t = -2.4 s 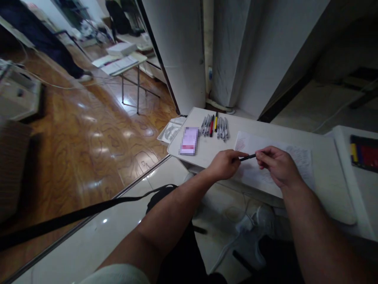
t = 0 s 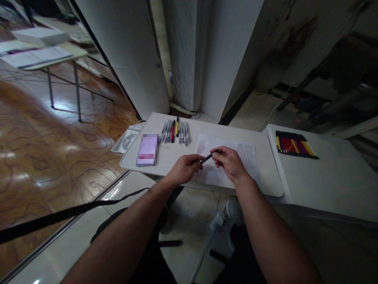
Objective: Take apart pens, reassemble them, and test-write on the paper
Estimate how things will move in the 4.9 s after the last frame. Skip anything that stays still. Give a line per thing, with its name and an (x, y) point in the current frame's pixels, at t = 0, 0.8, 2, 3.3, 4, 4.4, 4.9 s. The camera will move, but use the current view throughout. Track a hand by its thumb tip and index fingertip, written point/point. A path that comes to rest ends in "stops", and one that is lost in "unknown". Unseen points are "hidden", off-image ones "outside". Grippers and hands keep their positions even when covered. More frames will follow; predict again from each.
black pen: (207, 157) (208, 157) (209, 156) (208, 150) (221, 150) (218, 152) (217, 153)
left hand: (201, 164)/(207, 160) (203, 163)/(207, 162) (203, 164)/(205, 167) (202, 161)/(200, 162) (203, 173)/(205, 170) stops
right hand: (213, 155)/(211, 152) (211, 153)/(209, 152) (211, 154)/(208, 153) (208, 158)/(204, 146) (210, 150)/(209, 148) (209, 153)/(208, 152) (208, 154)/(206, 153)

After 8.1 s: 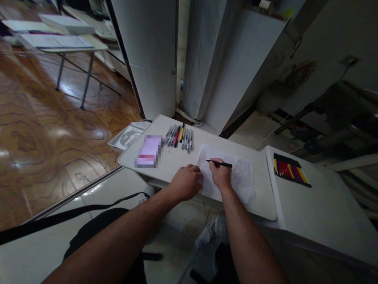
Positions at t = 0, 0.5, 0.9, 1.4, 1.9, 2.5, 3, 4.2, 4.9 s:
right hand: (212, 162)/(210, 160) (212, 161)/(210, 159) (213, 161)/(211, 159) (211, 162)/(209, 161) (213, 161)/(211, 159) (213, 160)/(211, 158) (213, 161)/(210, 159) (212, 161)/(210, 161) (222, 162)/(220, 153)

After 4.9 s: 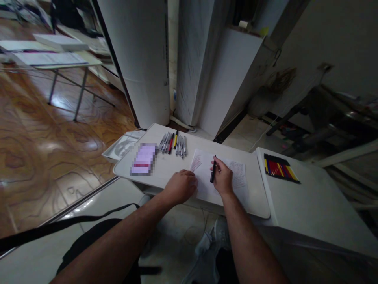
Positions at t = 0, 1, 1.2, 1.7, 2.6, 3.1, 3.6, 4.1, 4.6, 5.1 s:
black pen: (213, 170) (208, 167) (207, 167) (212, 165) (213, 159) (222, 162) (229, 165) (225, 162) (263, 162) (280, 173)
left hand: (196, 185)/(198, 183) (195, 178)/(197, 176) (195, 178)/(197, 176) (198, 177)/(197, 173) (207, 178)/(205, 178) (216, 180)/(213, 181) (222, 181)/(219, 182) (218, 181)/(216, 179) (217, 184)/(216, 184) (218, 184)/(216, 183)
right hand: (215, 165)/(213, 157) (212, 162)/(219, 162) (210, 162)/(217, 162) (218, 160)/(225, 159) (208, 174)/(209, 172) (217, 177)/(218, 176) (222, 178)/(224, 178) (218, 175)/(218, 176) (251, 173)/(251, 173) (276, 183)/(276, 181)

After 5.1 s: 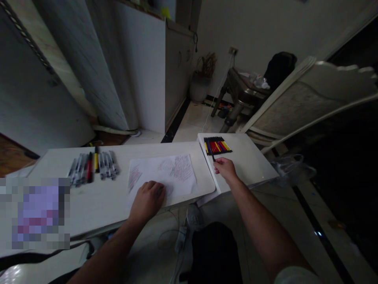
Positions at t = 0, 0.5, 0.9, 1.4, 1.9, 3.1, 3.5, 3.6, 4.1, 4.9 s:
black pen: (213, 155) (226, 151) (231, 142) (229, 145) stops
left hand: (164, 190)/(164, 189) (164, 190)/(163, 189) (164, 191)/(163, 189) (164, 190)/(163, 189) (164, 191)/(163, 189) (163, 191)/(163, 189) (163, 191)/(163, 190) (163, 192)/(163, 191) (147, 195)/(149, 189) (138, 196)/(140, 190)
right hand: (213, 164)/(214, 162) (230, 153)/(231, 152) (235, 150)/(234, 149) (234, 149)/(234, 149) (233, 150)/(232, 149) (234, 150)/(233, 149) (222, 154)/(222, 155) (216, 158)/(216, 158) (177, 178)/(177, 179) (167, 181)/(166, 178)

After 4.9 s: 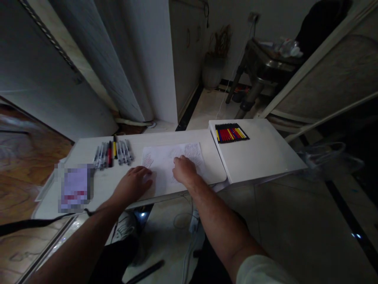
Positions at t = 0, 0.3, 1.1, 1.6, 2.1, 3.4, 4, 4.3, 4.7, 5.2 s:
red pen with black cap: (110, 155) (110, 155) (110, 155) (113, 158) (114, 160) (168, 167) stops
left hand: (150, 180)/(152, 175) (149, 177)/(150, 175) (114, 167)/(115, 169) (114, 169)/(113, 170) (114, 172)/(111, 171) (156, 180)/(158, 178) stops
right hand: (177, 168)/(175, 164) (176, 170)/(176, 165) (173, 168)/(175, 165) (173, 168)/(175, 165) (172, 169)/(175, 166) (167, 154)/(174, 155) (166, 153)/(175, 155) stops

